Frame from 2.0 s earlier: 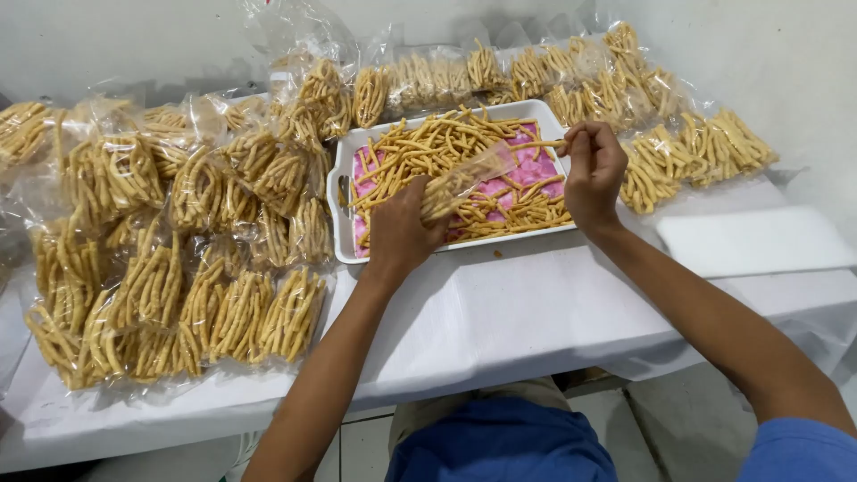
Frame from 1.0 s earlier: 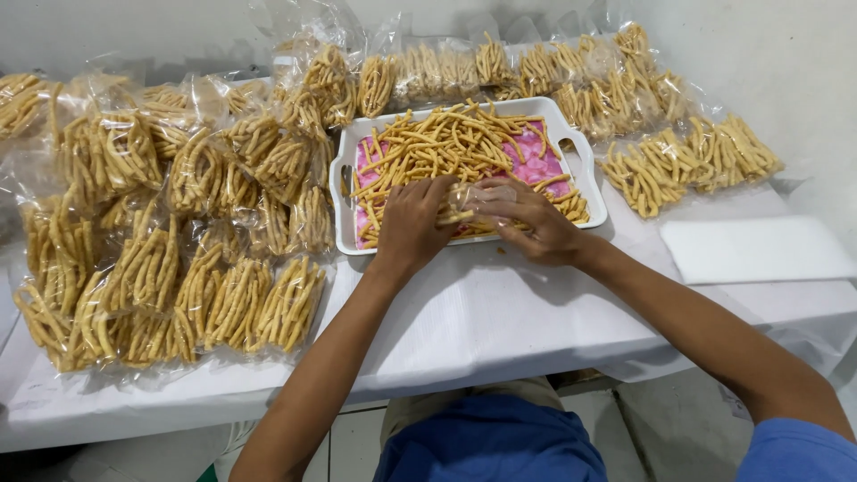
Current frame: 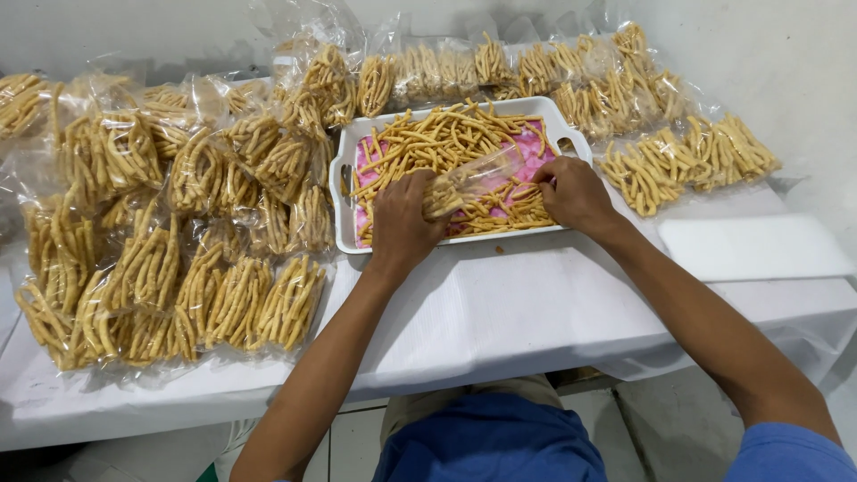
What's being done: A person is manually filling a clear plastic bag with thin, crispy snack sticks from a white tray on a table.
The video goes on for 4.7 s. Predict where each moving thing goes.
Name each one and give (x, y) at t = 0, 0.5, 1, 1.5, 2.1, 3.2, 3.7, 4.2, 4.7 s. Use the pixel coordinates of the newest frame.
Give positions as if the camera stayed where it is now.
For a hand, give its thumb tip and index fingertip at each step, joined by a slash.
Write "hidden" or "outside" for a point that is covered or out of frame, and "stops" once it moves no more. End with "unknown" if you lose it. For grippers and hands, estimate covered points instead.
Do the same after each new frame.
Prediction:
clear plastic bag of snack sticks: (469, 181) (471, 180) (472, 192) (472, 194) (463, 199) (468, 180) (470, 180) (466, 194) (460, 199)
thin yellow snack stick: hidden (539, 151) (491, 175) hidden hidden hidden hidden hidden hidden
thin yellow snack stick: hidden hidden hidden hidden hidden hidden (543, 148) (482, 184) hidden
left hand: (451, 213)/(434, 177) (452, 215)/(437, 175) (452, 218)/(441, 180) (459, 221)/(448, 183) (459, 222)/(450, 183) (446, 217)/(431, 182) (457, 215)/(432, 179) (458, 221)/(441, 185) (457, 223)/(447, 191)
right hand: (545, 186)/(536, 181) (570, 141)/(559, 139) (519, 174)/(516, 169) (505, 186)/(504, 181) (477, 210)/(464, 213) (539, 189)/(548, 185) (578, 126)/(567, 136) (500, 185)/(504, 175) (474, 203)/(474, 196)

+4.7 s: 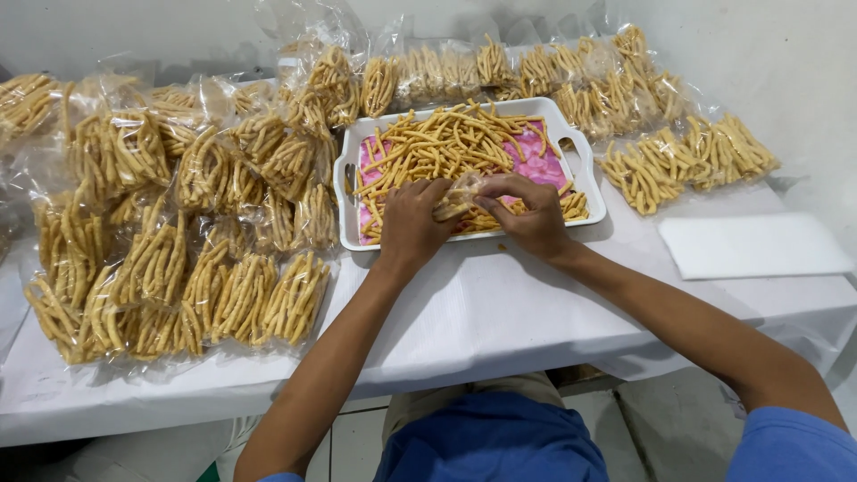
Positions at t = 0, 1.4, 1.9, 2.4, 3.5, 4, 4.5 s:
thin yellow snack stick: hidden hidden hidden hidden (536, 144) (485, 183) hidden
left hand: (460, 219)/(451, 187) (458, 218)/(433, 186) (458, 219)/(435, 188) (459, 219)/(436, 188) (463, 215)/(435, 180) (466, 224)/(444, 184) (468, 224)/(448, 185)
right hand: (477, 198)/(477, 191) (511, 189)/(506, 168) (515, 193)/(507, 177) (506, 191)/(507, 180) (572, 151)/(561, 145) (503, 189)/(504, 175) (494, 187)/(489, 181)

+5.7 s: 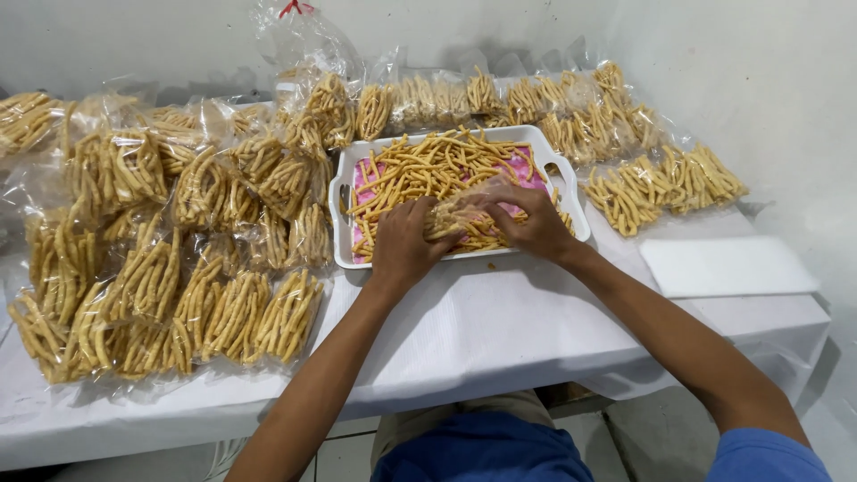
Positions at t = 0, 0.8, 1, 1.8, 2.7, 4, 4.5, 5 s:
right hand: (483, 210)/(478, 204) (505, 211)/(507, 203) (506, 209)/(505, 202) (562, 165)/(555, 163) (491, 205)/(490, 193) (500, 213)/(471, 208) (495, 194)/(496, 200) (481, 227)/(483, 210)

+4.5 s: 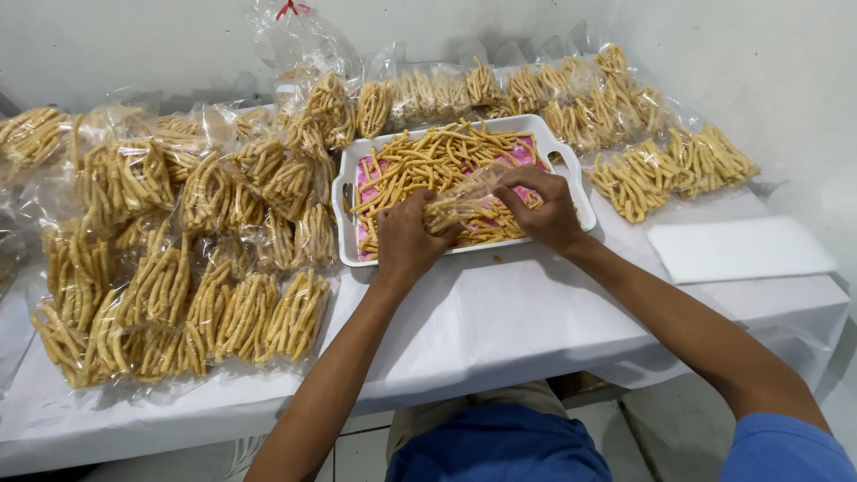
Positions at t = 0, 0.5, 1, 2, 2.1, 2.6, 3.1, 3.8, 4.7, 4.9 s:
clear plastic bag of snack sticks: (463, 199) (465, 194) (463, 192) (466, 201) (466, 205) (471, 204) (470, 210) (462, 216) stops
thin yellow snack stick: hidden hidden (505, 176) (476, 194) hidden hidden hidden hidden hidden hidden
left hand: (459, 231)/(434, 198) (451, 226)/(429, 199) (454, 225)/(427, 196) (456, 230)/(435, 200) (456, 229)/(437, 200) (454, 233)/(441, 198) (456, 234)/(446, 198) (461, 234)/(446, 198) (463, 246)/(456, 205) (465, 243)/(455, 201)
right hand: (495, 188)/(497, 195) (483, 222)/(484, 205) (525, 170)/(517, 163) (493, 194)/(494, 186) (486, 204)/(490, 194) (489, 194)/(502, 189) (482, 200)/(493, 197) (481, 212)/(474, 208) (472, 220)/(475, 216) (471, 215)/(484, 217)

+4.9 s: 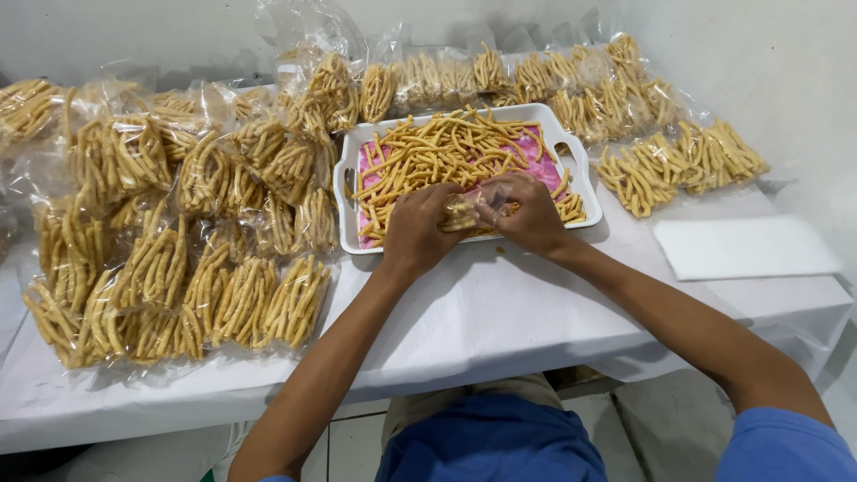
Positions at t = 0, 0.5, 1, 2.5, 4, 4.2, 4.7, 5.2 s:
clear plastic bag of snack sticks: (467, 212) (470, 208) (473, 208) (465, 202) (465, 200) (468, 201) (466, 207) (466, 180)
left hand: (469, 233)/(461, 190) (468, 228)/(453, 188) (468, 229)/(461, 189) (459, 218)/(445, 193) (454, 225)/(436, 199) (458, 231)/(441, 201) (466, 225)/(444, 197) (451, 220)/(431, 196)
right hand: (477, 205)/(490, 208) (483, 205)/(487, 203) (479, 212)/(481, 207) (472, 220)/(471, 205) (490, 207)/(470, 192) (489, 206)/(470, 193) (483, 211)/(467, 202) (526, 169)/(525, 165)

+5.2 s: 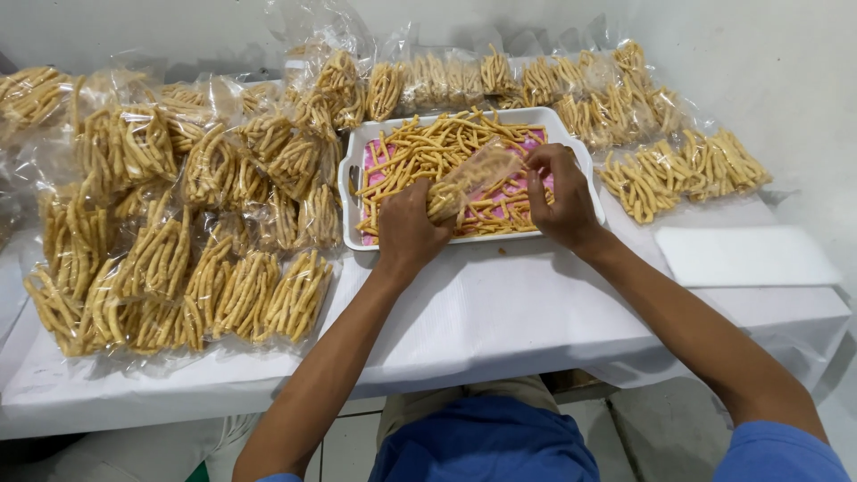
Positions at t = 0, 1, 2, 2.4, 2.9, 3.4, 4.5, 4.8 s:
clear plastic bag of snack sticks: (470, 179) (462, 174) (462, 175) (463, 175) (467, 174) (475, 189) (473, 198) (472, 200)
thin yellow snack stick: hidden hidden hidden (498, 188) (533, 153) (491, 180) hidden hidden
left hand: (453, 219)/(434, 194) (439, 214)/(425, 186) (445, 209)/(427, 186) (443, 211)/(428, 185) (447, 213)/(433, 182) (448, 213)/(445, 183) (448, 216)/(451, 183) (451, 215)/(452, 181)
right hand: (530, 171)/(529, 166) (521, 196)/(518, 186) (516, 211)/(512, 190) (517, 182)/(513, 175) (566, 148)/(557, 148) (517, 174)/(517, 168) (505, 194)/(503, 188) (498, 200)/(494, 191)

